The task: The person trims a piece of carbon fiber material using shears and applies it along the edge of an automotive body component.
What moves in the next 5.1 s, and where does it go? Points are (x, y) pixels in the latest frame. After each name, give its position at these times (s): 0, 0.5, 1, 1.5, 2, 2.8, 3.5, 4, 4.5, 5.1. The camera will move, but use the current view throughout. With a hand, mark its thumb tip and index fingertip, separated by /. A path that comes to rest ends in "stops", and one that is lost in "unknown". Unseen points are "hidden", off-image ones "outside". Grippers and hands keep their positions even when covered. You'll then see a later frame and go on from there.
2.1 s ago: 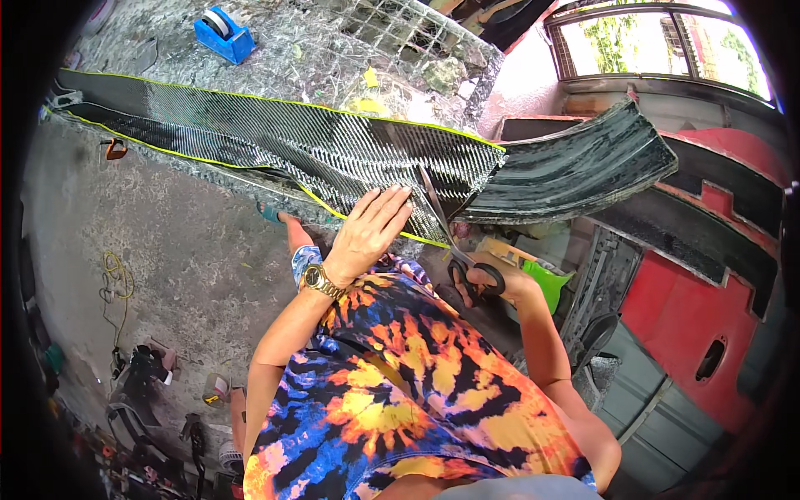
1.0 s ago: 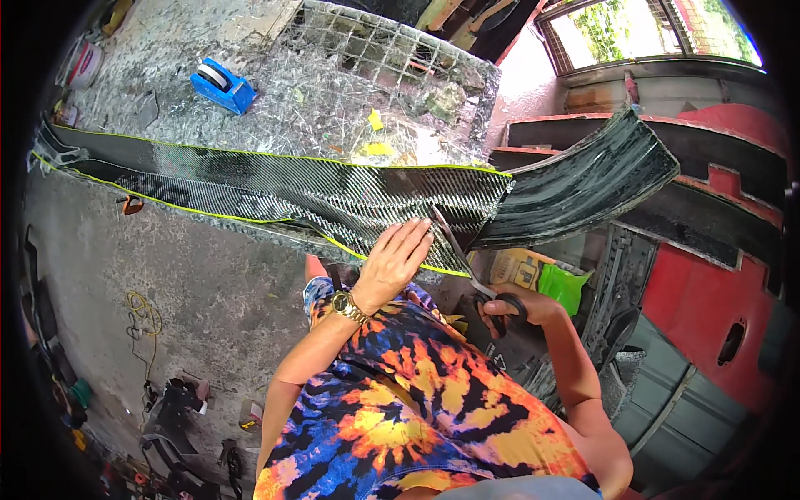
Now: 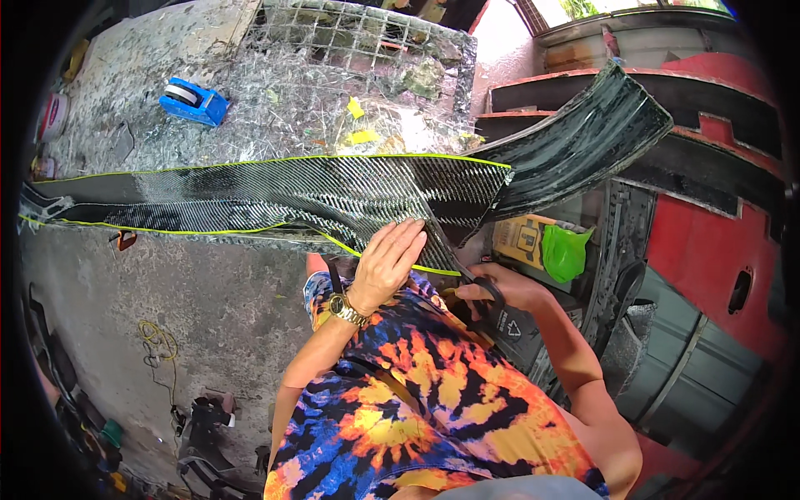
large black-handled shears: (461, 269) (456, 263) (456, 259) (455, 258) (452, 260) (449, 258) (446, 260) (448, 250) (459, 244) (470, 267)
left hand: (411, 254)/(422, 233) (410, 259)/(423, 237) (411, 258)/(425, 236) (412, 257)/(424, 235) (410, 259)/(423, 237) (409, 261)/(422, 239) (406, 260)/(421, 237) (412, 259)/(423, 237) (417, 255)/(427, 234) (410, 240)/(423, 209)
right hand: (459, 291)/(461, 294) (446, 285)/(451, 281) (448, 283)/(457, 283) (444, 282)/(452, 281) (440, 282)/(447, 282) (433, 281)/(445, 277) (433, 283)/(444, 279) (438, 275)/(442, 266) (459, 287)/(462, 280) (463, 284)/(468, 283)

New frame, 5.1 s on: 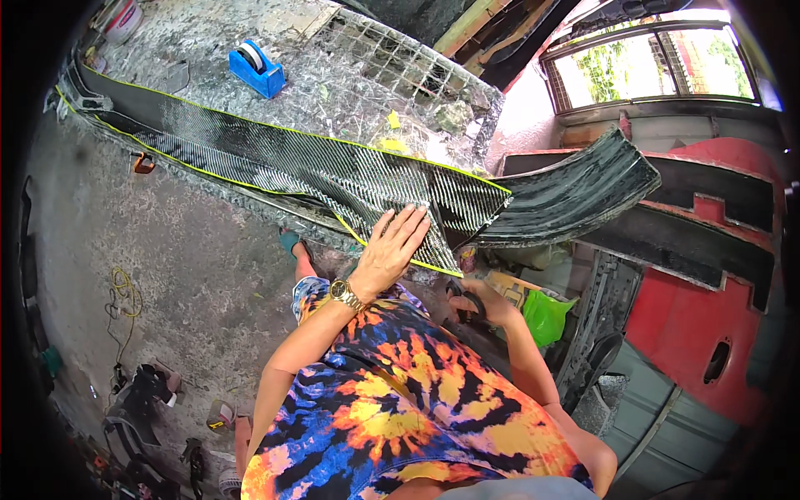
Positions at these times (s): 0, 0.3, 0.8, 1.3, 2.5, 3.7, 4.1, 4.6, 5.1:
large black-handled shears: (458, 287) (457, 285) (460, 283) (454, 281) (452, 269) (480, 316) (462, 293) (432, 284) (424, 284)
left hand: (407, 249)/(428, 221) (404, 258)/(429, 226) (406, 264)/(433, 223) (402, 264)/(423, 233) (402, 263)/(427, 234) (386, 277)/(406, 247) (382, 295)/(368, 297) (376, 270)/(368, 267) (407, 183)/(411, 163)
right hand: (448, 302)/(452, 304) (452, 302)/(455, 303) (444, 303)/(450, 301) (442, 308)/(446, 305) (433, 279)/(438, 274) (483, 345)/(484, 331) (462, 318)/(467, 296) (437, 303)/(438, 277) (428, 287)/(429, 263)

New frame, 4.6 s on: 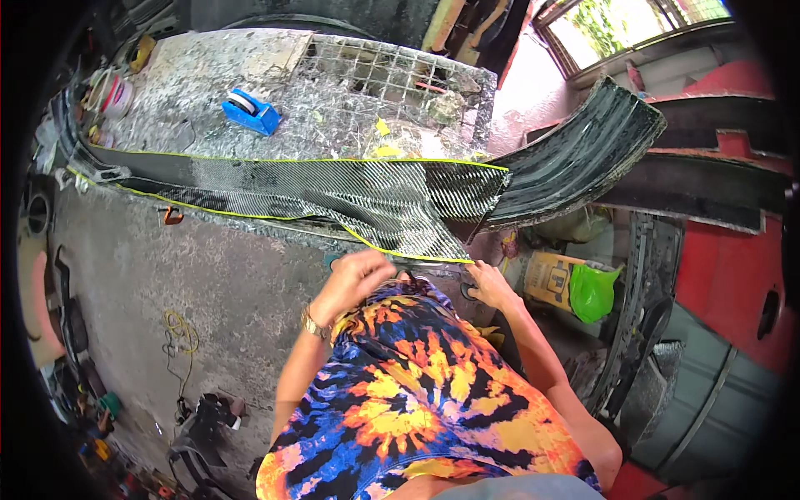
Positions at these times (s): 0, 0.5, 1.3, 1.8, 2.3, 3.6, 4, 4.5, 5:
large black-handled shears: (460, 276) (456, 281) (460, 269) (463, 256) (463, 256) (463, 256) (463, 256) (463, 256) (444, 265)
long yellow-edged carbon fiber strip: (305, 191) (297, 196) (289, 193) (272, 191) (295, 183) (300, 206) (298, 201) (299, 203) (308, 199)
left hand: (391, 272)/(384, 270) (407, 183)/(408, 163) (408, 183)/(401, 175) (343, 171)/(349, 165) (337, 210)/(346, 206) (422, 258)/(427, 215) (421, 254)/(423, 207) (423, 276)/(434, 239) (423, 252)/(426, 235)
right hand: (471, 294)/(468, 268) (459, 279)/(456, 256) (494, 276)/(489, 266) outside/(569, 487) (636, 481)/(585, 457) (464, 263)/(463, 264) (461, 261)/(461, 263) (463, 264)/(461, 265) (447, 279)/(454, 258)

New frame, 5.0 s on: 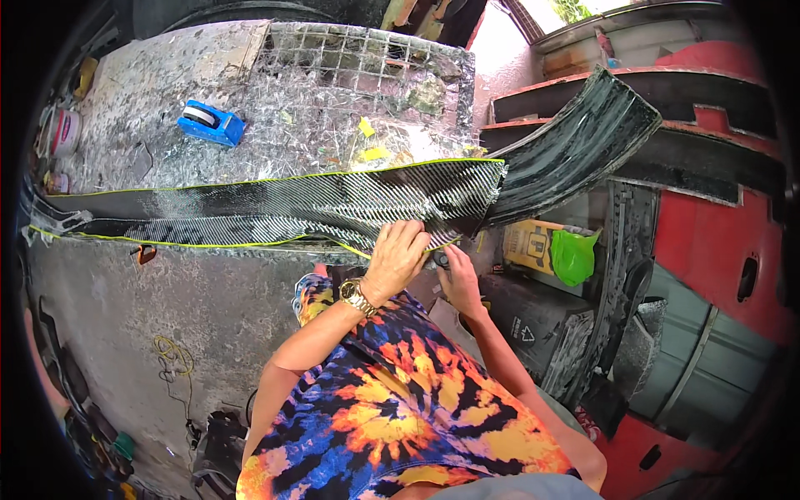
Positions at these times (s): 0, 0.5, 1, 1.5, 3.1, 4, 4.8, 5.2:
large black-handled shears: (440, 259) (444, 260) (448, 262) (512, 295) (455, 246) stops
right hand: (442, 269)/(447, 249) (440, 267)/(445, 245) (453, 263)/(451, 240) (515, 332)/(517, 321) (448, 270)/(457, 261) (449, 272)/(461, 265) (447, 270)/(460, 265) (448, 263)/(463, 259)

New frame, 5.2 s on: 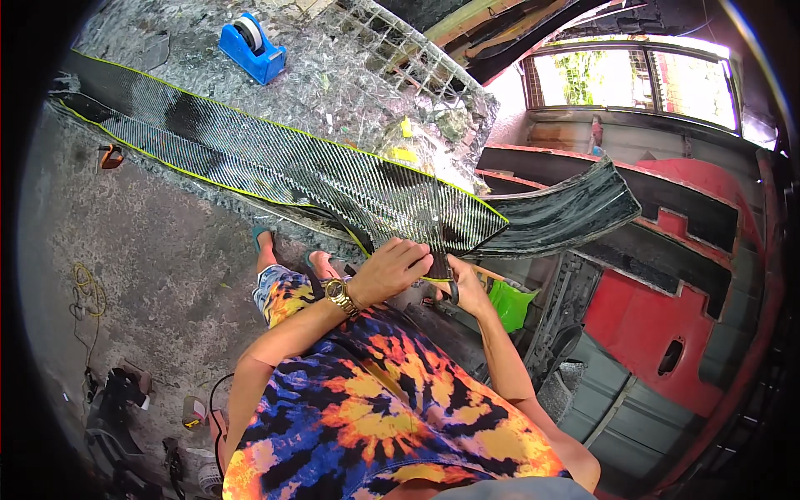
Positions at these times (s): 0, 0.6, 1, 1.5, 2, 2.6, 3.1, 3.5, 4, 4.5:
large black-handled shears: (446, 259) (446, 256) (445, 255) (445, 253) (445, 251) (444, 247) (445, 247) (443, 241) (444, 239) (441, 226)
right hand: (429, 278)/(441, 278) (428, 280)/(437, 278) (428, 275)/(440, 277) (429, 275)/(438, 275) (429, 271)/(441, 274) (430, 264)/(442, 269) (432, 267)/(444, 271) (434, 257)/(446, 264) (434, 259)/(440, 263) (432, 246)/(441, 253)

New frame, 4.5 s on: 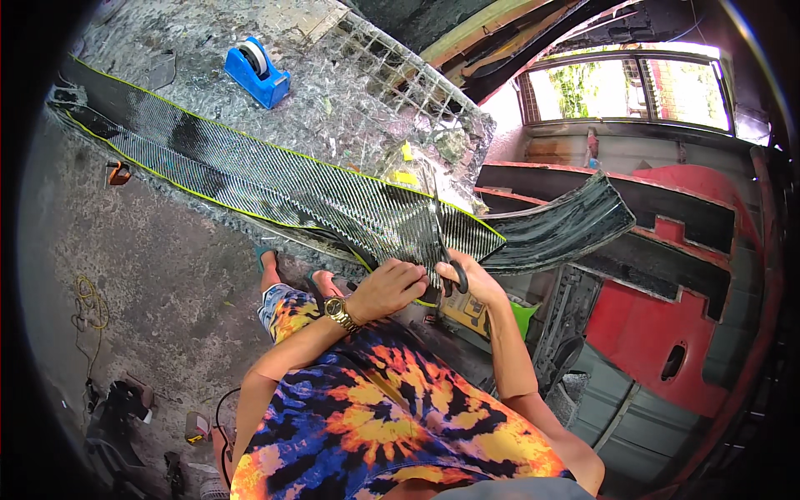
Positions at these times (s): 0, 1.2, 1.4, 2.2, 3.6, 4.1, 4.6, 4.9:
large black-handled shears: (441, 245) (438, 234) (438, 234) (441, 232) (490, 201) (485, 194) (490, 190) (506, 180)
small carbon fiber offcut: hidden hidden hidden (478, 226) (478, 226) (469, 234) (463, 231) (481, 242)
left hand: (414, 292)/(423, 282) (416, 292)/(426, 283) (416, 291)/(424, 282) (416, 289)/(426, 279) (370, 305)/(371, 298) (349, 306)/(350, 300) (338, 306)/(337, 299) (341, 311)/(340, 303)
right hand: (434, 264)/(442, 271) (425, 255)/(449, 268) (425, 257)/(451, 269) (431, 259)/(450, 266) (482, 236)/(493, 226) (472, 230)/(488, 224) (477, 219)/(490, 215) (497, 214)/(508, 206)

